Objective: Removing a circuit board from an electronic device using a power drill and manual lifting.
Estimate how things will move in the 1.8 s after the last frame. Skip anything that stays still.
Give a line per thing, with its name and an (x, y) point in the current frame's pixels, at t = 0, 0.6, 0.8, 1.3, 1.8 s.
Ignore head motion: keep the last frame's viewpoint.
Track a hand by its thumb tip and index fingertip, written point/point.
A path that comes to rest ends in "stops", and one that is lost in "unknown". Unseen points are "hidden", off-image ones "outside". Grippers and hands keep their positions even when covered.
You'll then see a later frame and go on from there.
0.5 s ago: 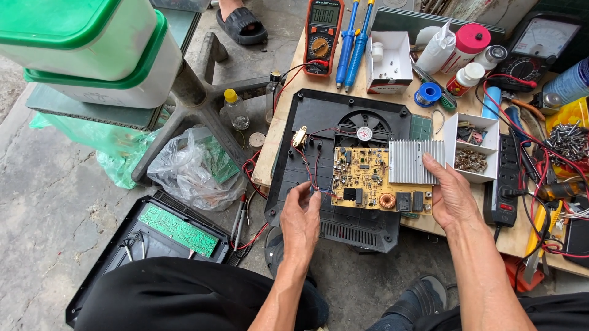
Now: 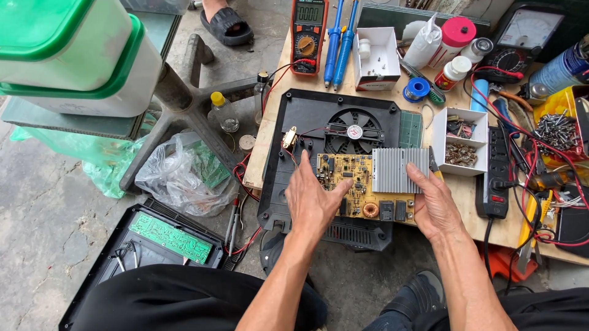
left hand: (349, 183)/(302, 154) (357, 184)/(311, 161) (358, 184)/(312, 161) (352, 185)/(311, 165) (357, 184)/(316, 164)
right hand: (407, 166)/(420, 163) (407, 166)/(409, 154) (406, 167)/(409, 157) (401, 167)/(409, 163) (403, 165)/(401, 165)

